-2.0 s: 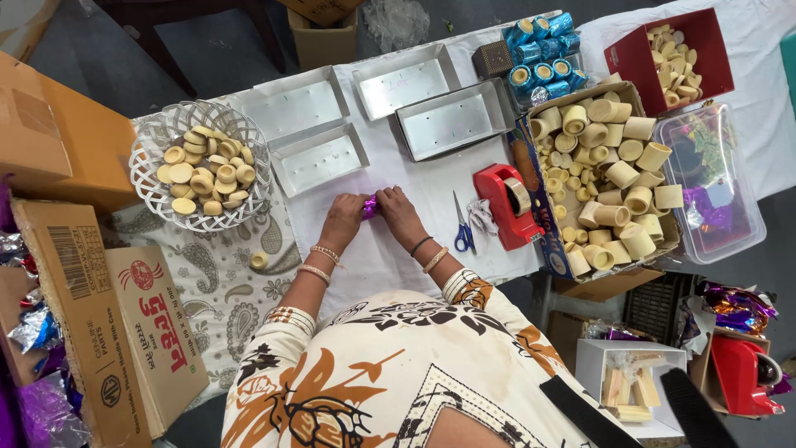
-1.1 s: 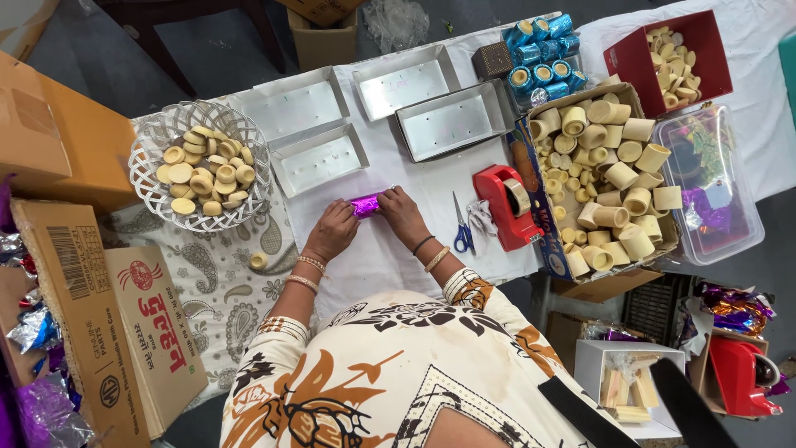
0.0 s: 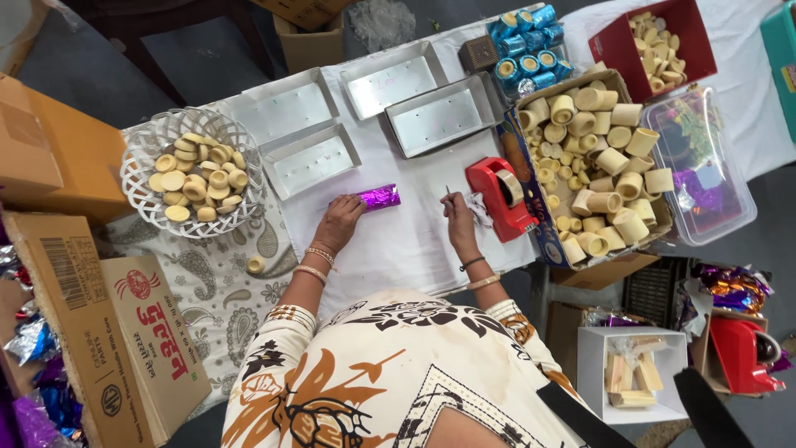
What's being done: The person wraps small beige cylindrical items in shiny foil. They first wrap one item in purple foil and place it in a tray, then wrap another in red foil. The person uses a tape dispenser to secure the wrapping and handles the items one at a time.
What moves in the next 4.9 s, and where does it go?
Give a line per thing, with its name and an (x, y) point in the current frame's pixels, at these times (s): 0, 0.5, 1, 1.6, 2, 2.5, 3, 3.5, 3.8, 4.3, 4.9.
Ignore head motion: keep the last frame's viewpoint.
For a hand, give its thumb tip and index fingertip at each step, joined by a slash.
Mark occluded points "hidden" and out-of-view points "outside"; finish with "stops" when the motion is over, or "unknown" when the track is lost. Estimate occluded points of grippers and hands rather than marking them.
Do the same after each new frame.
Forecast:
strip of clear tape: hidden hidden hidden hidden (525, 218) (529, 234) (524, 239) (476, 253) (393, 222) hidden hidden
right hand: (447, 201)/(445, 201) (500, 225)/(492, 237) (528, 252)/(532, 249) (528, 222)/(532, 218) (534, 218)/(534, 219) (538, 226)/(542, 224) (532, 232)/(534, 231) (481, 245)/(480, 243) (393, 217)/(394, 215) (368, 201)/(370, 200) (370, 200)/(373, 195)

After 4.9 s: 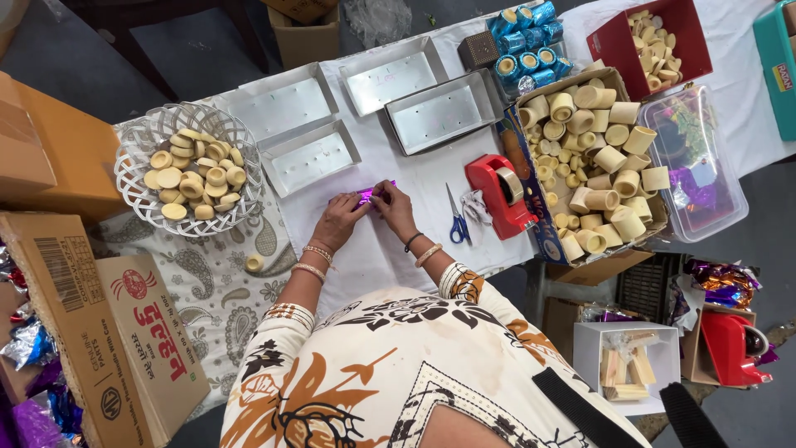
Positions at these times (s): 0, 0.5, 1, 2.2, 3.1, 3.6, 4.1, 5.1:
purple foil-wrapped cylinder: (368, 195) (371, 197) (376, 195) (365, 210) (367, 217) stops
right hand: (372, 197)/(375, 193) (376, 203)/(382, 191) (391, 202)/(403, 195) (373, 209)/(375, 193) (374, 214)/(377, 201) (374, 216)/(373, 200) (372, 214)/(375, 200) (374, 216)/(369, 209)

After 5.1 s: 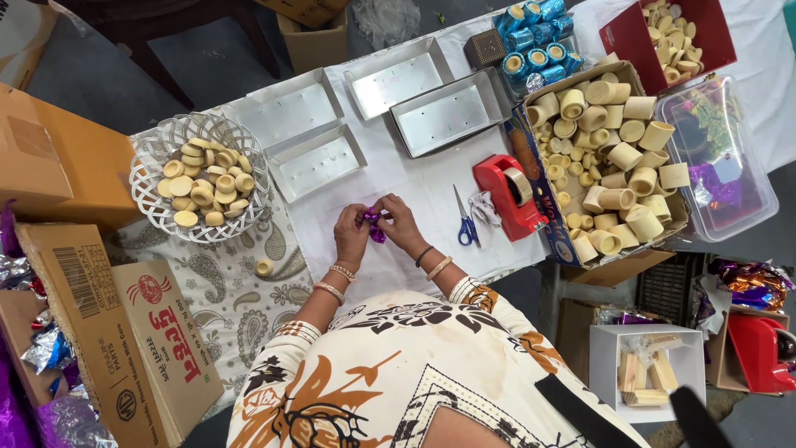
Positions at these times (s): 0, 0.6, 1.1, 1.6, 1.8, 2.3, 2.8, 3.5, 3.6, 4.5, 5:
left hand: (367, 217)/(365, 209) (365, 219)/(366, 212) (370, 227)/(375, 219) (372, 236)/(379, 224) (369, 239)/(376, 227) (364, 230)/(367, 209) (366, 227)/(362, 207) (359, 216)/(360, 208) (361, 218)/(360, 211) (365, 223)/(364, 216) (367, 233)/(372, 224)

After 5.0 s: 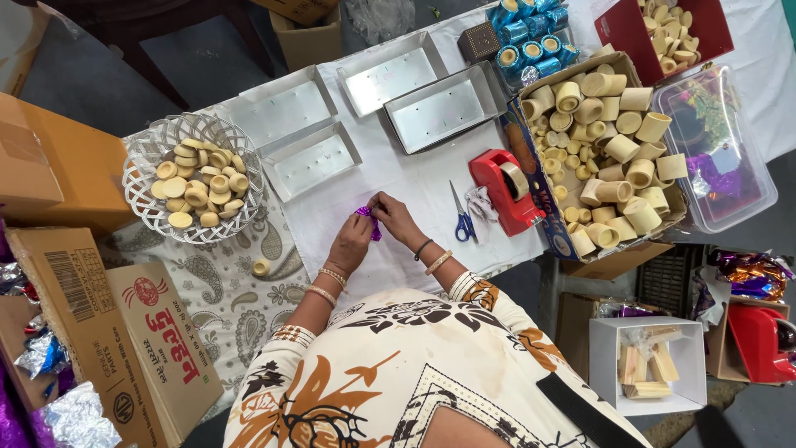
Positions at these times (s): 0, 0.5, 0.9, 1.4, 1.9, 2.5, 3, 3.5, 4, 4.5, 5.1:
left hand: (365, 232)/(371, 224) (363, 245)/(368, 220) (368, 244)/(365, 214) (364, 244)/(366, 213) (356, 221)/(361, 212) (362, 225)/(362, 220) (358, 239)/(362, 219) (358, 238)/(366, 213) (358, 236)/(366, 214) (363, 229)/(367, 216) (355, 223)/(360, 209)
right hand: (373, 209)/(371, 206) (367, 210)/(373, 203) (366, 210)/(371, 202) (365, 204)/(372, 201) (364, 206)/(367, 199) (371, 222)/(368, 212) (372, 223)/(371, 217) (377, 224)/(373, 216) (389, 222)/(367, 202) (408, 224)/(400, 203) (532, 215)/(535, 211)

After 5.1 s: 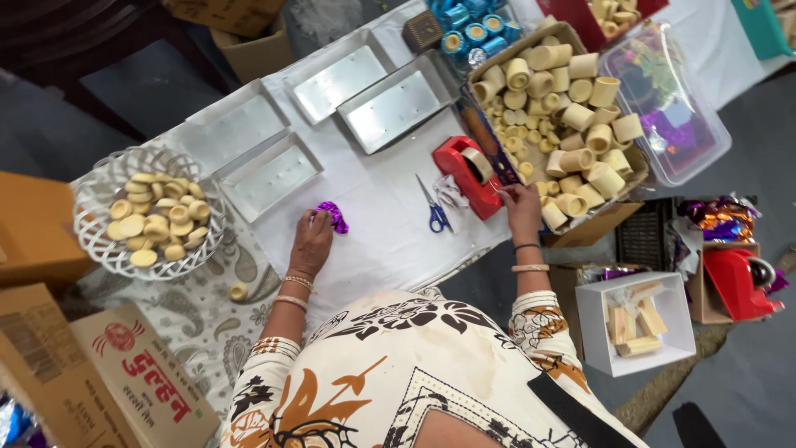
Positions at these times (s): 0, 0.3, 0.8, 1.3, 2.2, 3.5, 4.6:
strip of clear tape: (496, 187) (497, 188) (500, 193) (508, 207) (512, 213) hidden hidden
right hand: (501, 193)/(504, 189) (504, 195)/(508, 194) (510, 197)/(511, 196) (516, 205)/(528, 205) (508, 216)/(521, 214) (328, 214)/(325, 201) (331, 207)/(337, 200)

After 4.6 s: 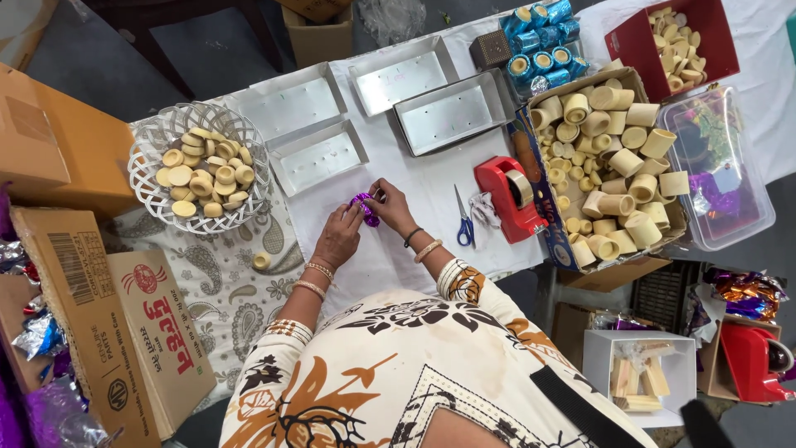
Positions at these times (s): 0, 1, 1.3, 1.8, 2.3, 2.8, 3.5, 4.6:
purple foil-wrapped cylinder: (366, 208) (381, 199) (371, 202) (366, 210) stops
left hand: (355, 230)/(362, 208) (373, 208)/(362, 189) (367, 214)/(363, 188) (365, 214)/(364, 190) (361, 209)/(359, 194) (356, 208)/(360, 200) (363, 226)/(361, 223) (362, 222)/(362, 215)
right hand: (365, 200)/(372, 194) (395, 215)/(394, 196) (383, 212)/(381, 190) (380, 214)/(379, 192) (382, 228)/(381, 220) (372, 224)/(368, 215) stops

